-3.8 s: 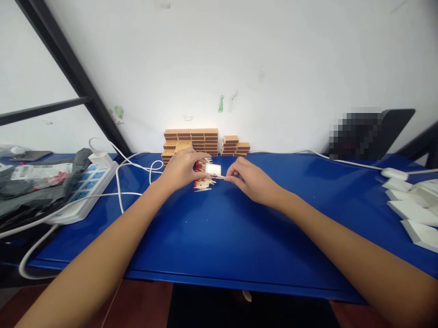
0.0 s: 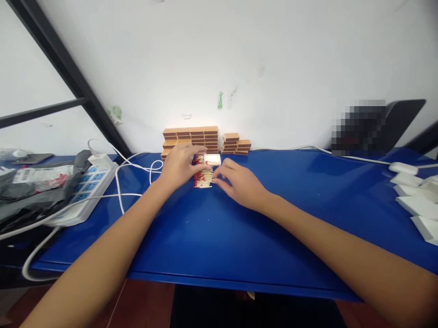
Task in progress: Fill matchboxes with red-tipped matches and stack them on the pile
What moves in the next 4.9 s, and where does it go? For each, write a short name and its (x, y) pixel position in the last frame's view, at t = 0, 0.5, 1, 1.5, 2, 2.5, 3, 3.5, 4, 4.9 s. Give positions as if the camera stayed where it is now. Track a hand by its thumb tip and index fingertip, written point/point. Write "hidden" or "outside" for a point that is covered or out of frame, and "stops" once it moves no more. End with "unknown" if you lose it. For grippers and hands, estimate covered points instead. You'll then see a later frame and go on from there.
white matchbox tray: (212, 159) (211, 159) (211, 159) (212, 160) (215, 166) (217, 166) (211, 165) (221, 173) (210, 160) (223, 172)
few red-tipped matches: hidden (202, 190) (203, 192) (203, 193) (215, 174) (216, 168) hidden hidden hidden hidden
red-tipped match: hidden hidden hidden hidden (202, 191) (202, 191) (204, 194) (222, 170) hidden hidden
left hand: (210, 167)/(207, 152) (208, 166)/(206, 151) (208, 166)/(207, 151) (208, 166)/(207, 151) (212, 174)/(212, 157) (214, 172)/(212, 156) (209, 171)/(208, 155) (218, 182)/(218, 162) (208, 165)/(205, 151) (221, 180)/(219, 161)
right hand: (216, 179)/(215, 180) (209, 188)/(211, 191) (211, 191)/(212, 191) (209, 193)/(210, 194) (223, 173)/(223, 175) (219, 174)/(220, 175) (210, 191)/(212, 194) (230, 170)/(229, 173) (212, 184)/(212, 182) (229, 170)/(229, 172)

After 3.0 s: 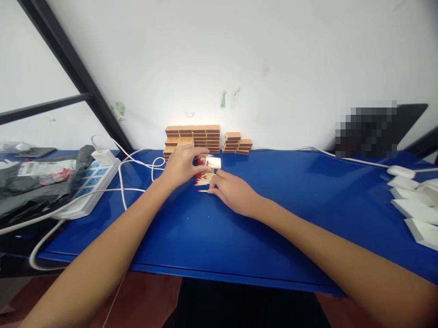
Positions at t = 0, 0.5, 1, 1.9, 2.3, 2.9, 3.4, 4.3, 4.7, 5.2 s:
white matchbox tray: (213, 163) (222, 171) (212, 158) (225, 171) (225, 171) (219, 163) (216, 165) stops
red-tipped match: (205, 191) (223, 169) hidden hidden hidden hidden hidden hidden hidden hidden
few red-tipped matches: hidden hidden hidden hidden hidden hidden hidden hidden (209, 186) (220, 177)
left hand: (210, 169)/(210, 154) (219, 180)/(220, 161) (210, 163)/(207, 149) (222, 179)/(221, 160) (223, 180)/(222, 159) (216, 170)/(215, 153) (214, 171)/(212, 154) stops
right hand: (211, 189)/(213, 191) (231, 169)/(230, 171) (213, 182)/(213, 180) (230, 168)/(230, 171) (232, 171)/(231, 172) (222, 183)/(222, 182) (227, 179)/(228, 181) (218, 185)/(218, 184) (216, 186)/(216, 190) (232, 176)/(231, 178)

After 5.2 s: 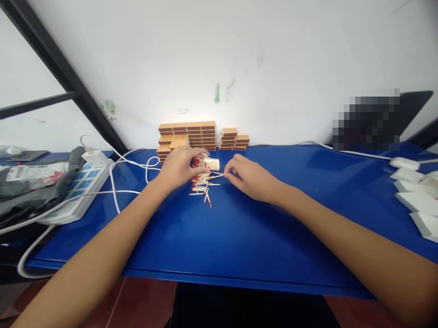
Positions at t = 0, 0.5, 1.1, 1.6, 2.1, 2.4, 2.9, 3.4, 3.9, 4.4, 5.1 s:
white matchbox tray: (211, 164) (219, 169) (224, 175) (225, 177) (225, 175) (224, 176) (223, 174) (217, 164) (217, 165) (224, 170) (216, 162)
few red-tipped matches: (216, 176) (221, 166) hidden hidden hidden hidden hidden hidden hidden hidden hidden
red-tipped match: (209, 200) (209, 200) (209, 200) (209, 200) (209, 200) (209, 200) (209, 200) (212, 203) (211, 200) (217, 198) (215, 197)
left hand: (210, 171)/(208, 154) (218, 178)/(216, 157) (224, 186)/(224, 163) (225, 186)/(225, 164) (224, 183)/(223, 161) (223, 184)/(223, 162) (223, 182)/(222, 161) (214, 170)/(213, 152) (215, 172)/(213, 153) (222, 179)/(220, 157) (215, 170)/(212, 151)
right hand: (228, 174)/(227, 176) (231, 168)/(230, 169) (226, 174)/(226, 174) (225, 174)/(227, 174) (228, 171)/(225, 173) (227, 178)/(225, 179) (224, 175)/(226, 177) (215, 197)/(213, 202) (216, 196)/(219, 198) (229, 169)/(229, 171) (217, 197)/(222, 196)

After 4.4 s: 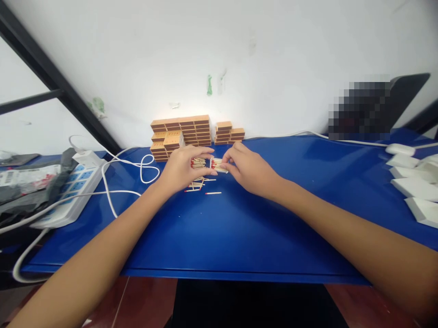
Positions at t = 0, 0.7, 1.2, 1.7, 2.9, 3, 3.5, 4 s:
white matchbox tray: (219, 165) (211, 158) (211, 157) (210, 160) (209, 155) (209, 154) (209, 155) (212, 159)
red-tipped match: (214, 193) (211, 193) (209, 182) (214, 180) hidden hidden hidden hidden
red-tipped match: hidden hidden hidden (196, 201) (196, 201) (196, 201) (195, 203) (213, 163)
left hand: (217, 175)/(215, 152) (210, 165)/(206, 147) (208, 164)/(205, 146) (209, 167)/(206, 148) (209, 161)/(204, 145) (208, 161)/(204, 145) (209, 162)/(205, 145) (210, 167)/(208, 148)
right hand: (224, 164)/(224, 166) (213, 193)/(218, 191) (214, 181)/(214, 181) (221, 175)/(224, 178) (216, 179)/(219, 182) (213, 182)/(217, 186) (196, 200)/(198, 200) (217, 165)/(218, 168)

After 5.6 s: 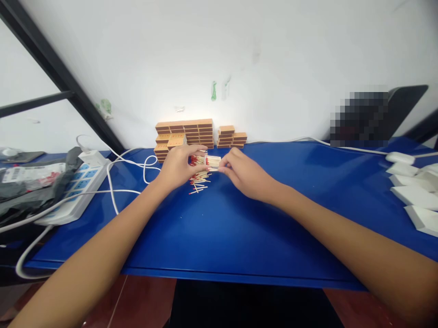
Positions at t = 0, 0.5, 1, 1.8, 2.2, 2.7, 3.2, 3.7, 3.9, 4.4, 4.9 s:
red-tipped match: hidden hidden hidden (198, 187) (198, 187) (198, 187) (201, 191) (217, 165) hidden hidden hidden
left hand: (211, 169)/(208, 150) (218, 176)/(214, 153) (210, 163)/(207, 147) (213, 172)/(211, 152) (216, 173)/(212, 151) (210, 164)/(206, 147) (209, 164)/(206, 148) (213, 171)/(210, 151) (216, 173)/(213, 152) (207, 161)/(203, 145) (210, 160)/(204, 146)
right hand: (221, 169)/(220, 172) (226, 163)/(225, 165) (206, 189)/(205, 188) (227, 163)/(226, 164) (226, 167)/(224, 168) (209, 178)/(210, 178) (207, 186)/(210, 190) (224, 165)/(224, 167) (222, 167)/(222, 169) (207, 181)/(209, 184) (198, 188)/(201, 191)

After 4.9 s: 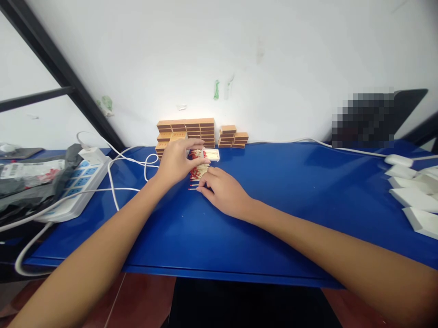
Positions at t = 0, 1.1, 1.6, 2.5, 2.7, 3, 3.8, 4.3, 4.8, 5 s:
white matchbox tray: (211, 155) (217, 161) (218, 164) (211, 156) (210, 154) (211, 154) (210, 156) (210, 156) (210, 157) (214, 160)
red-tipped match: (194, 189) (217, 162) hidden hidden hidden hidden hidden hidden hidden hidden
red-tipped match: hidden hidden hidden hidden hidden hidden (205, 187) (207, 187) (210, 184) (216, 166)
left hand: (213, 159)/(206, 145) (215, 168)/(212, 149) (217, 173)/(215, 151) (209, 162)/(206, 146) (208, 160)/(205, 146) (209, 161)/(206, 145) (209, 162)/(206, 144) (209, 161)/(206, 145) (210, 163)/(207, 146) (213, 167)/(210, 148)
right hand: (200, 187)/(202, 190) (224, 161)/(225, 164) (225, 163)/(225, 167) (212, 179)/(212, 181) (207, 180)/(209, 183) (207, 179)/(208, 182) (211, 184)/(213, 185) (214, 186)/(215, 187) (216, 180)/(218, 183) (223, 165)/(224, 166)

